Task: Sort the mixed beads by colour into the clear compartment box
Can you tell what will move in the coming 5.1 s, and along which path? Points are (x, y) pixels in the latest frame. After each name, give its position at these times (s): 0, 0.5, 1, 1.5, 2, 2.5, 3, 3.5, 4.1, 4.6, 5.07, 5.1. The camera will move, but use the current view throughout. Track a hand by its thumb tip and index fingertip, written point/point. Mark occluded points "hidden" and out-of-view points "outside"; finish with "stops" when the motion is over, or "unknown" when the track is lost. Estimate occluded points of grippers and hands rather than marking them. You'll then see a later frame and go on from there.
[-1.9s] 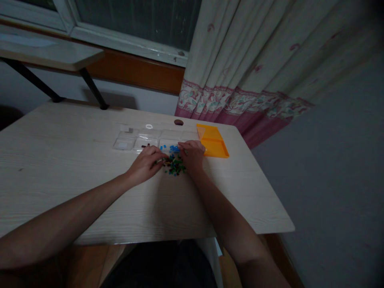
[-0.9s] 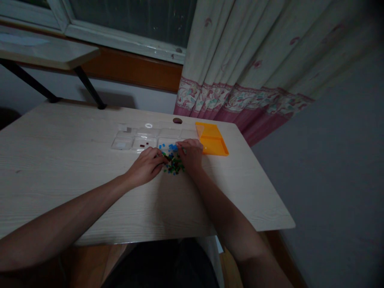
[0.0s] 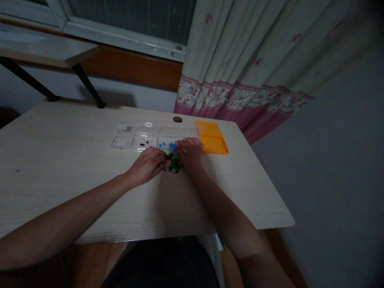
small blue bead: (166, 162) (160, 153) (162, 153) (178, 144) hidden hidden hidden hidden hidden hidden hidden hidden
left hand: (166, 165)/(164, 165) (160, 152)/(159, 156) (160, 152)/(159, 157) (158, 153)/(161, 151) (158, 156)/(162, 151) (158, 157)/(161, 156) (158, 159)/(160, 156) (160, 159)/(160, 157) (160, 157)/(159, 157) (159, 160)/(159, 156) stops
right hand: (176, 143)/(175, 144) (164, 157)/(161, 154) (166, 153)/(164, 153) (179, 144)/(178, 144) (177, 143)/(176, 144) stops

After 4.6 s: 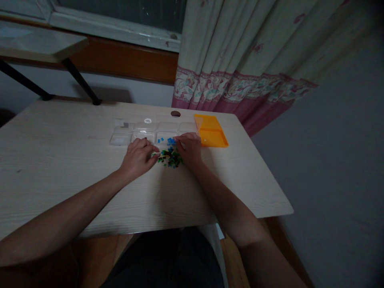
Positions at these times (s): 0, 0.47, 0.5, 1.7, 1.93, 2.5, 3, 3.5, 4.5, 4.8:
small blue bead: hidden (158, 153) (158, 153) (159, 150) (159, 150) (177, 139) hidden hidden hidden hidden
right hand: (175, 139)/(174, 140) (175, 139)/(174, 140) (175, 139)/(174, 140) (160, 154)/(159, 151) (160, 153)/(159, 152) (176, 138)/(176, 139) (175, 137)/(175, 139) (174, 138)/(174, 139) (160, 154)/(160, 151) (160, 153)/(160, 152)

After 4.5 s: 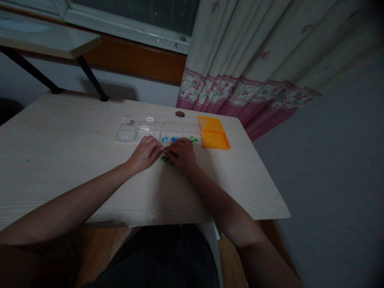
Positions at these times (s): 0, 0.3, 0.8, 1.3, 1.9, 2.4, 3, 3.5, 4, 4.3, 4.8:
small blue bead: (163, 149) (163, 149) (175, 143) (181, 137) hidden hidden hidden hidden hidden hidden hidden
small blue bead: hidden hidden hidden hidden hidden hidden (169, 161) (164, 147) (165, 148) (168, 147) (181, 138)
left hand: (163, 148)/(162, 150) (162, 148)/(161, 151) (161, 147)/(163, 148) (161, 148)/(164, 147) (165, 158)/(167, 155) (168, 168)/(172, 162) (168, 166)/(168, 164) (163, 149)/(161, 151) (163, 149)/(162, 145) stops
right hand: (164, 152)/(163, 149) (164, 151)/(163, 150) (174, 142)/(174, 143) (183, 135)/(182, 136) (182, 136)/(181, 137) (180, 138)/(179, 138) (179, 139)/(178, 139) (168, 149)/(167, 148) (163, 153)/(163, 151) (169, 148)/(167, 148) (181, 137)/(180, 138)

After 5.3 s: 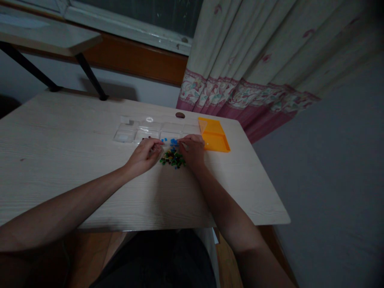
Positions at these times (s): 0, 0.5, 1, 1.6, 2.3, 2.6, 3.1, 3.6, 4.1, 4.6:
small blue bead: hidden hidden (172, 147) (166, 150) (181, 139) hidden hidden hidden hidden hidden
left hand: (161, 150)/(163, 145) (161, 151)/(163, 147) (162, 153)/(165, 149) (164, 152)/(165, 154) (164, 151)/(165, 153) (163, 151)/(166, 152) (163, 151)/(166, 151) (163, 151)/(166, 152) stops
right hand: (178, 142)/(177, 142) (176, 151)/(174, 151) (171, 148)/(169, 149) (168, 150)/(165, 150) (181, 139)/(180, 139) (180, 140)/(179, 140) (176, 149)/(174, 148) (176, 150)/(174, 149) (169, 151)/(168, 150) (167, 152)/(165, 151)

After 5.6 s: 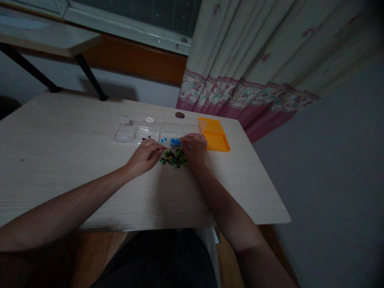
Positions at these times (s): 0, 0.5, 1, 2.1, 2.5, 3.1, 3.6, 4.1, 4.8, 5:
small blue bead: hidden hidden hidden (165, 150) (164, 150) (165, 152) (164, 152) (181, 139) hidden hidden
left hand: (163, 151)/(167, 149) (166, 160)/(171, 152) (162, 156)/(167, 152) (163, 152)/(166, 151) (163, 151)/(163, 154) (158, 146)/(161, 149) (159, 147)/(162, 148) (159, 147)/(162, 147) (158, 151)/(163, 148) (158, 151)/(163, 148)
right hand: (181, 139)/(181, 139) (176, 145)/(174, 144) (172, 151)/(170, 150) (168, 153)/(167, 152) (166, 154)/(165, 152) (166, 155)/(164, 152) (165, 152)/(164, 152) (181, 138)/(180, 139) (178, 143)/(177, 143) (176, 148)/(175, 147)

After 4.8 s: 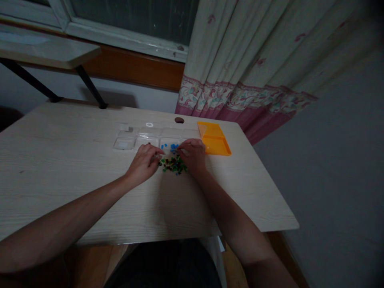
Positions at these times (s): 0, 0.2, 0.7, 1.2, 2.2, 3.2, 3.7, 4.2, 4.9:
small yellow bead: hidden hidden hidden hidden (163, 159) (161, 157) (190, 141) (195, 140) hidden
left hand: (158, 157)/(163, 154) (158, 158)/(163, 154) (159, 159)/(164, 155) (164, 163)/(163, 157) (162, 159)/(162, 159) (161, 156)/(159, 159) (160, 156)/(160, 159) (167, 174)/(164, 168) (161, 159)/(159, 162)
right hand: (178, 148)/(178, 148) (176, 154)/(175, 152) (176, 156)/(174, 154) (179, 147)/(178, 148) (177, 147)/(175, 147) (163, 159)/(162, 159) (191, 142)/(190, 142) (197, 142)/(195, 141) (173, 153)/(171, 151)

